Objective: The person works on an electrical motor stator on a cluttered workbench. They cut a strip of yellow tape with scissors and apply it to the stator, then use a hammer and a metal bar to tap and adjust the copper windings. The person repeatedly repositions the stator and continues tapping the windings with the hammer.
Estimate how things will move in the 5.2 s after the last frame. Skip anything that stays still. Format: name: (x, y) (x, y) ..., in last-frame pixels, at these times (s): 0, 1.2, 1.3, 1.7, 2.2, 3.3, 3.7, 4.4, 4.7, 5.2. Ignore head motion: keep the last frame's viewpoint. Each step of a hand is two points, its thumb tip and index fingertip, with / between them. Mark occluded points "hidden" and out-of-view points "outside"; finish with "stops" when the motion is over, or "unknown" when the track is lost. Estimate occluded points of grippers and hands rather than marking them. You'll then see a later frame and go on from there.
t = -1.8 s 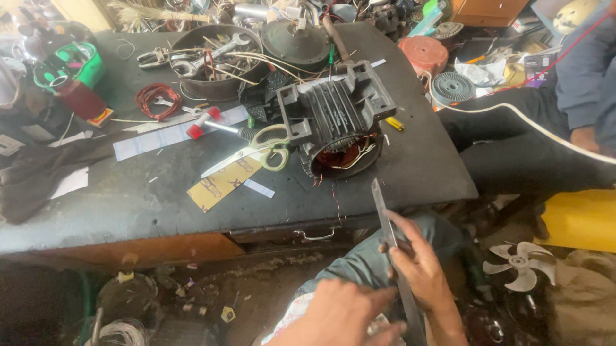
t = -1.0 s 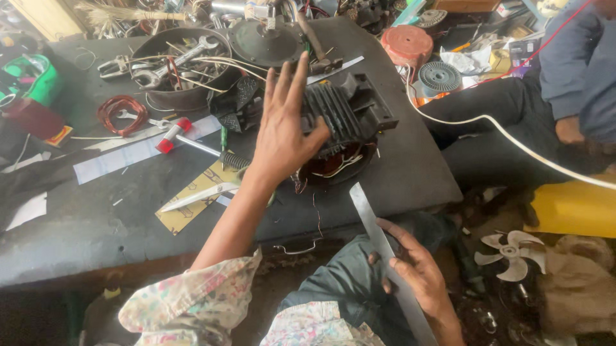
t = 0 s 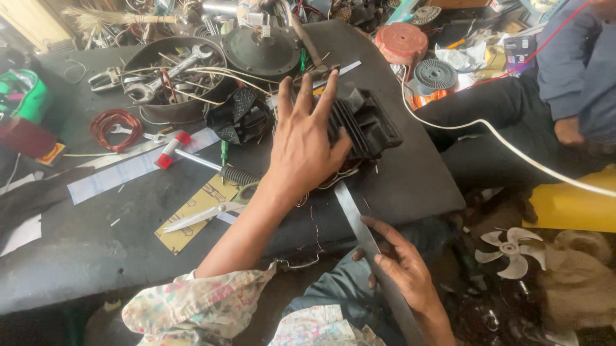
black finned motor stator: (346, 130) (318, 131) stops
flat steel bar: (375, 259) (361, 253) (354, 251) (319, 256) (317, 236) (321, 234) (323, 233) (324, 242) (327, 242) (332, 239)
wooden-handled hammer: (309, 46) (309, 46) (309, 46) (309, 46) (309, 46) (321, 54) (356, 69) (448, 305) (402, 335) (420, 323)
left hand: (338, 133)/(329, 67) (255, 184)/(240, 145) (269, 232)/(269, 209) (337, 290)/(333, 261) (331, 288)/(329, 270) unknown
right hand: (376, 258)/(365, 221) (355, 233)/(350, 195) (346, 230)/(342, 191) (315, 225)/(313, 186) (375, 221)/(375, 198) (339, 89)/(328, 75) (366, 91)/(378, 78) (501, 320)/(508, 302) (438, 345)/(439, 323) (476, 322)/(481, 293)

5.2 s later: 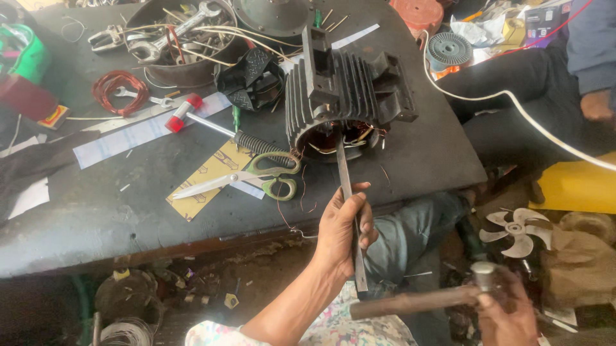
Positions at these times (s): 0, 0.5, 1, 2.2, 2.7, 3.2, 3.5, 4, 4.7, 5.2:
flat steel bar: (351, 213) (356, 216) (352, 219) (354, 220) (353, 218) (352, 219) (352, 223) (354, 226) (354, 225) (353, 215)
wooden-handled hammer: (433, 299) (461, 253) (402, 201) (408, 170) (399, 156) (394, 148) (386, 160) (391, 168) (417, 186) (418, 185)
left hand: (363, 195)/(366, 186) (366, 197)/(370, 189) (362, 198)/(366, 192) (365, 200)/(368, 197) (365, 200)/(368, 195) (365, 207)/(369, 201) (367, 221)/(371, 213) (371, 225)/(375, 217) (373, 225)/(373, 217) (370, 208)/(373, 200)
right hand: (487, 300)/(493, 272) (461, 239)/(499, 200) (373, 192)/(355, 147) (394, 170)/(404, 121) (382, 159)/(398, 109) (376, 149)/(384, 97) (378, 168)/(382, 119) (388, 174)/(396, 124) (413, 189)/(429, 145) (415, 190)/(432, 145)

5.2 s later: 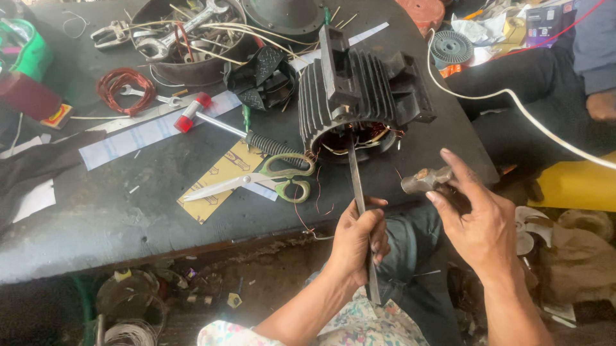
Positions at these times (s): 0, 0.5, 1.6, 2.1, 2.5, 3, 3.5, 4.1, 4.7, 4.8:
flat steel bar: (363, 218) (361, 213) (362, 226) (371, 234) (359, 223) (352, 215) (352, 219) (349, 226) (349, 222) (350, 219)
wooden-handled hammer: (443, 192) (391, 165) (419, 172) (427, 190) (449, 210) (438, 208) (391, 173) (391, 169) (407, 167) (401, 163)
left hand: (380, 212)/(382, 203) (378, 207)/(381, 202) (379, 225)/(381, 217) (395, 249)/(391, 241) (379, 218)/(376, 209) (370, 203)/(370, 193) (366, 203)/(369, 193) (365, 224)/(368, 213) (363, 203)/(367, 195) (363, 204)/(367, 196)
right hand: (428, 194)/(446, 149) (377, 159)/(377, 115) (402, 171)/(420, 124) (411, 192)/(430, 145) (436, 216)/(462, 175) (421, 210)/(443, 165) (374, 171)/(378, 125) (376, 173)/(385, 123) (388, 164)/(411, 120) (381, 158)/(406, 115)

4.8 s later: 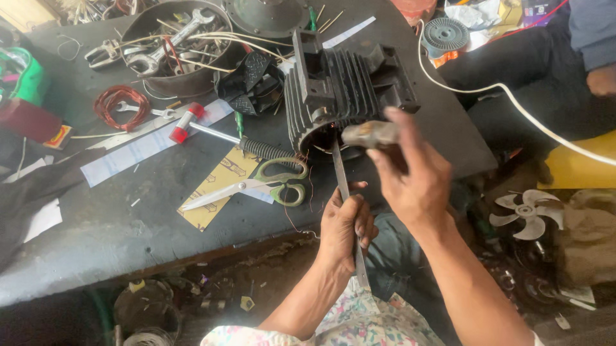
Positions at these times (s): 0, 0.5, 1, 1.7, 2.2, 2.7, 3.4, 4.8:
flat steel bar: (348, 211) (349, 221) (356, 219) (352, 222) (346, 207) (348, 217) (352, 247) (415, 246)
wooden-handled hammer: (390, 152) (376, 163) (394, 163) (404, 173) (393, 163) (379, 159) (449, 168) (465, 155)
left hand: (361, 196)/(364, 187) (364, 211)/(366, 201) (371, 207)/(373, 196) (367, 212)/(369, 202) (359, 194)/(363, 186) (362, 207)/(364, 198) (371, 282)/(377, 271) (313, 123)/(275, 57)
right hand: (370, 148)/(389, 104) (361, 163)/(365, 118) (379, 166)/(388, 118) (389, 174)/(399, 130) (372, 161)/(388, 115) (362, 157)/(366, 113) (435, 169)/(458, 130) (420, 253)/(414, 232)

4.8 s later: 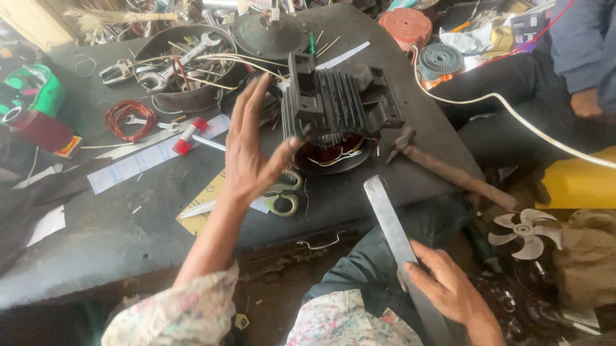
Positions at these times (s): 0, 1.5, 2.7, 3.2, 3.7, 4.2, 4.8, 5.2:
flat steel bar: (404, 259) (409, 269) (394, 230) (365, 226) (345, 218) (348, 216) (347, 220) (344, 221)
wooden-handled hammer: (445, 171) (445, 171) (445, 171) (445, 171) (445, 171) (423, 167) (414, 197) (373, 184)
left hand: (302, 138)/(269, 79) (367, 98)/(362, 8) (400, 115)/(416, 31) (363, 234)/(326, 190) (363, 216)/(353, 197) (363, 208)/(357, 196) (360, 210)/(361, 195) (357, 211)/(359, 196)
right hand: (409, 267)/(404, 246) (414, 279)/(415, 261) (387, 223)/(390, 173) (350, 188)/(351, 140) (377, 166)/(376, 145) (431, 185)/(434, 159) (423, 218)/(425, 181) (387, 206)/(379, 168)

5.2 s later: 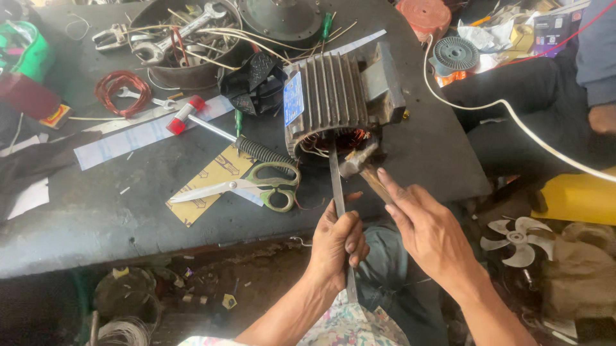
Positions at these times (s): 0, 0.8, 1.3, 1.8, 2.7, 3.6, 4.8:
wooden-handled hammer: (377, 185) (376, 187) (389, 196) (366, 172) (418, 205) (395, 193) (383, 164)
left hand: (356, 210)/(361, 194) (356, 228)/(363, 213) (356, 212)/(364, 199) (355, 211)/(362, 199) (368, 237)/(369, 225) (357, 226)/(363, 216) (358, 213)/(361, 203)
right hand: (390, 208)/(386, 167) (388, 214)/(382, 172) (399, 222)/(397, 179) (380, 199)/(374, 154) (424, 228)/(426, 188) (402, 217)/(403, 175) (389, 191)/(387, 148)

